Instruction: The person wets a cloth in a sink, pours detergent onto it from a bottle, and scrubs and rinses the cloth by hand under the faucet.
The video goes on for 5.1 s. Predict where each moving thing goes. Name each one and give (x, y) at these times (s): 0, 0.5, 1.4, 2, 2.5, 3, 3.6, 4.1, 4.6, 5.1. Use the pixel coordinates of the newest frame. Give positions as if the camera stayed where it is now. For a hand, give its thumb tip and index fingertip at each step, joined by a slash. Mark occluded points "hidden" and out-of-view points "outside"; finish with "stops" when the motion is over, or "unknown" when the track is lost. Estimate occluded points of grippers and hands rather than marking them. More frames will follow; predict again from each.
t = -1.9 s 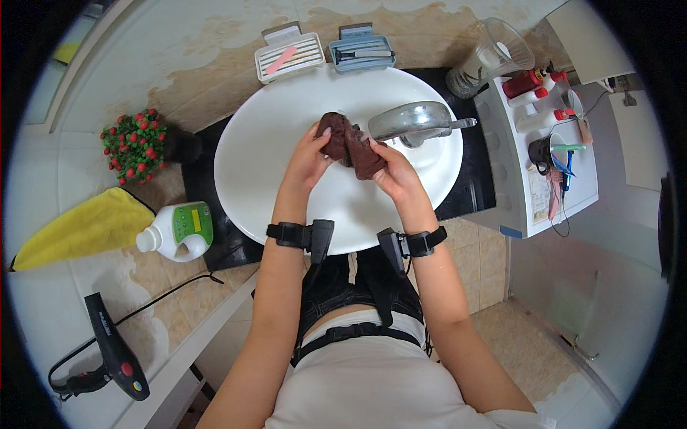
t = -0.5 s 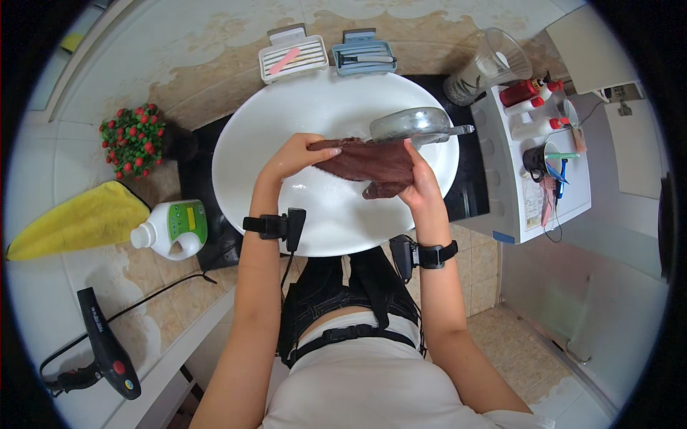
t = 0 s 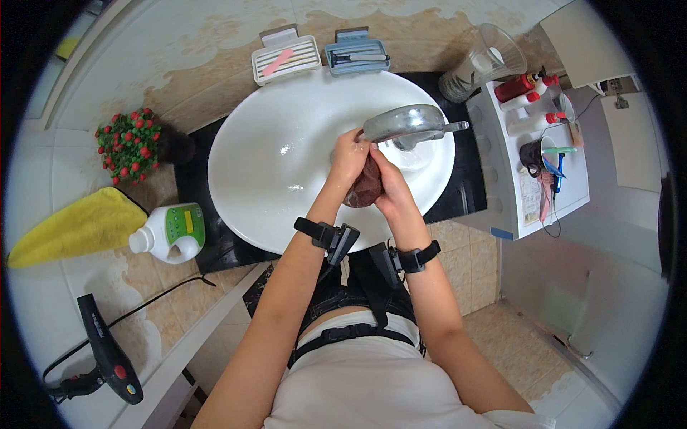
brown cloth: (365, 184) (338, 154) (330, 144) (337, 145) (312, 141) (323, 141) (303, 138) (314, 140) (344, 148) (363, 156)
left hand: (367, 136)/(368, 136) (305, 115)/(320, 123) (281, 110)/(292, 117) (288, 110)/(300, 118) (241, 111)/(258, 114) (255, 112)/(272, 116) (232, 115)/(250, 118) (238, 114)/(256, 117) (288, 114)/(304, 129) (313, 113)/(324, 126)
right hand: (375, 145)/(359, 146) (375, 135)/(362, 136) (392, 136)/(387, 125) (406, 138)/(403, 131) (384, 134)/(379, 123) (397, 134)/(394, 124) (374, 125)/(368, 110) (387, 133)/(381, 121) (404, 152)/(397, 136) (416, 167)/(410, 148)

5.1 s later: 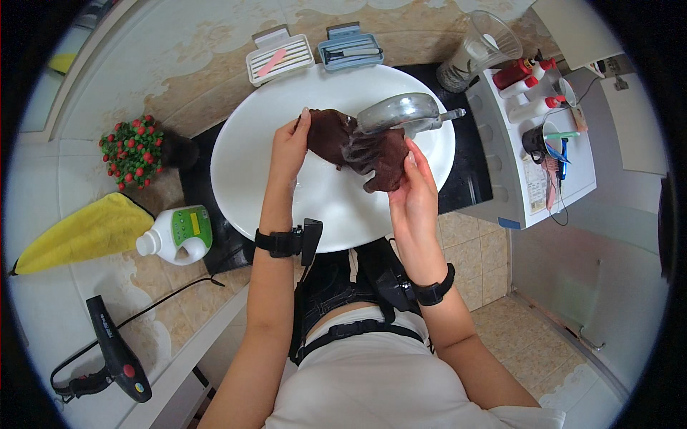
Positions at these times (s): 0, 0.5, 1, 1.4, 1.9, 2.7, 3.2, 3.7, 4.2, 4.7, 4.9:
brown cloth: (360, 149) (368, 150) (337, 152) (354, 150) (369, 155) (366, 155) (358, 159) (348, 151) (363, 152) (372, 151) (370, 155)
left hand: (308, 109)/(320, 122) (321, 111)/(333, 122) (359, 186)/(353, 165) (297, 152)/(302, 147) (330, 137)/(355, 143) (344, 126)/(362, 137) (336, 132)/(347, 137) (313, 142)/(320, 143) (350, 122)/(367, 128) (350, 120)/(360, 128) (341, 122)/(353, 129)
right hand: (413, 157)/(407, 138) (415, 155)/(406, 140) (355, 138)/(343, 140) (357, 135)/(347, 132) (377, 139)/(360, 134) (351, 156)/(372, 144) (349, 155)/(358, 150) (371, 129)/(367, 126) (344, 150)/(363, 144) (365, 140)/(370, 139) (373, 135)/(380, 138)

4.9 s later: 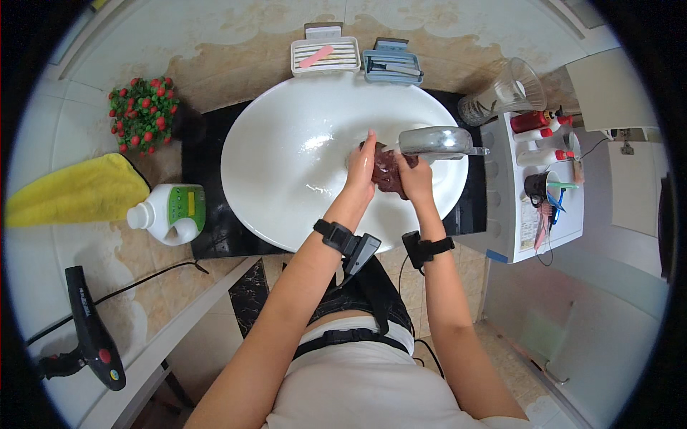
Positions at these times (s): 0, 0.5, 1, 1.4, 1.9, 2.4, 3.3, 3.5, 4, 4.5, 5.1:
brown cloth: (389, 172) (380, 173) (381, 174) (376, 177) (371, 170) (365, 162) (366, 170) (374, 172) (384, 184) (368, 166) (380, 180)
left hand: (369, 134)/(378, 143) (370, 138)/(384, 142) (377, 142)/(387, 153) (361, 148)/(370, 162) (362, 160)/(357, 148) (345, 145)/(340, 154) (357, 154)/(349, 163) (366, 146)/(370, 161) (390, 144)/(395, 159) (355, 133)/(373, 149) (375, 141)/(388, 155)
right hand: (397, 153)/(400, 157) (383, 152)/(380, 150) (385, 147)/(389, 151) (390, 143)/(392, 149) (388, 171)/(369, 153) (386, 159)/(375, 151) (386, 144)/(373, 146) (392, 142)/(379, 148) (399, 155)/(391, 170) (363, 158)/(366, 160) (387, 151)/(386, 158)

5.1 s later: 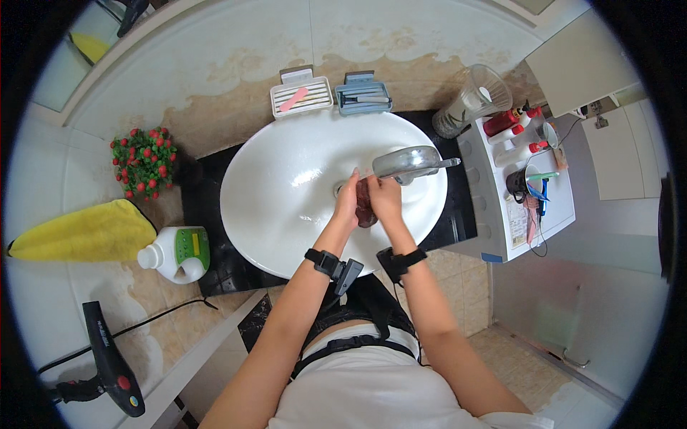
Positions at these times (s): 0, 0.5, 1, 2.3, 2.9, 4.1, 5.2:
brown cloth: (365, 204) (364, 186) (372, 184) (344, 185) (358, 196) (357, 204) (367, 189)
left hand: (355, 168)/(369, 179) (346, 149)/(345, 149) (349, 151)/(351, 146) (327, 186)/(328, 177) (336, 176)/(354, 176) (338, 173)/(351, 178) (356, 169)/(365, 175)
right hand: (368, 175)/(368, 183) (397, 180)/(398, 181) (402, 180)/(406, 172) (355, 171)/(342, 165) (377, 179)/(363, 173) (354, 185)/(358, 193) (358, 187)/(372, 183)

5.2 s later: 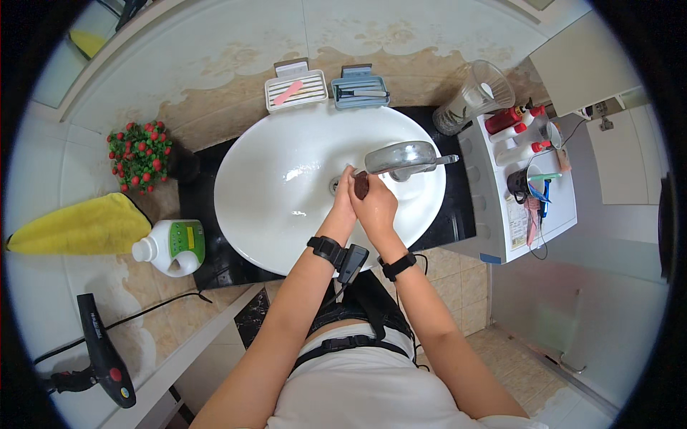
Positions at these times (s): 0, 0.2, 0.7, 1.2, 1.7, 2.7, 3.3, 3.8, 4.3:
brown cloth: (361, 186) (355, 187) (348, 199) (345, 201) (326, 191) (346, 188) (344, 199) (325, 184) (340, 184)
left hand: (350, 165)/(360, 171) (343, 166)/(350, 173) (329, 170)/(341, 179) (317, 194)/(308, 185) (322, 180)/(320, 178) (331, 170)/(349, 175) (334, 175)/(346, 175) (284, 168)/(298, 160) (344, 193)/(338, 158)
right hand: (351, 183)/(366, 179) (347, 180)/(357, 182) (347, 178)/(352, 189) (352, 175)/(348, 175) (361, 181)/(347, 185) (340, 185)/(348, 184) (339, 177)/(347, 187) (371, 167)/(363, 162) (347, 178)/(347, 174)

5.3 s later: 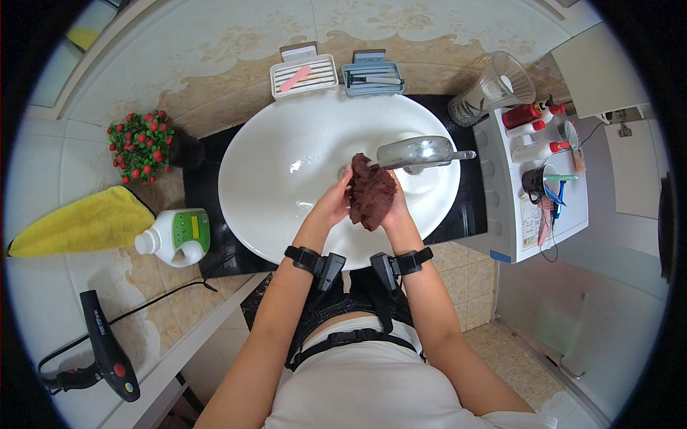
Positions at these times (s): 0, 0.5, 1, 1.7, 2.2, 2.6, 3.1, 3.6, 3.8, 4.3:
brown cloth: (370, 193) (357, 187) (354, 195) (319, 185) (345, 185) (351, 184) (354, 172) (368, 191) (365, 193) (369, 181)
left hand: (349, 167)/(363, 174) (359, 159)/(359, 166) (345, 162)/(358, 168) (318, 163)/(324, 168) (338, 157)/(353, 156) (322, 168)/(345, 169) (347, 157)/(364, 164) (351, 169)/(367, 172) (338, 170)/(357, 173) (360, 156)/(372, 162)
right hand: (383, 164)/(364, 162) (369, 171)/(358, 174) (361, 174)/(354, 176) (348, 184)/(340, 172) (369, 170)/(352, 167) (381, 157)/(363, 156) (346, 178)/(361, 180) (374, 164)/(375, 171) (385, 160)/(382, 157) (353, 176)/(365, 174)

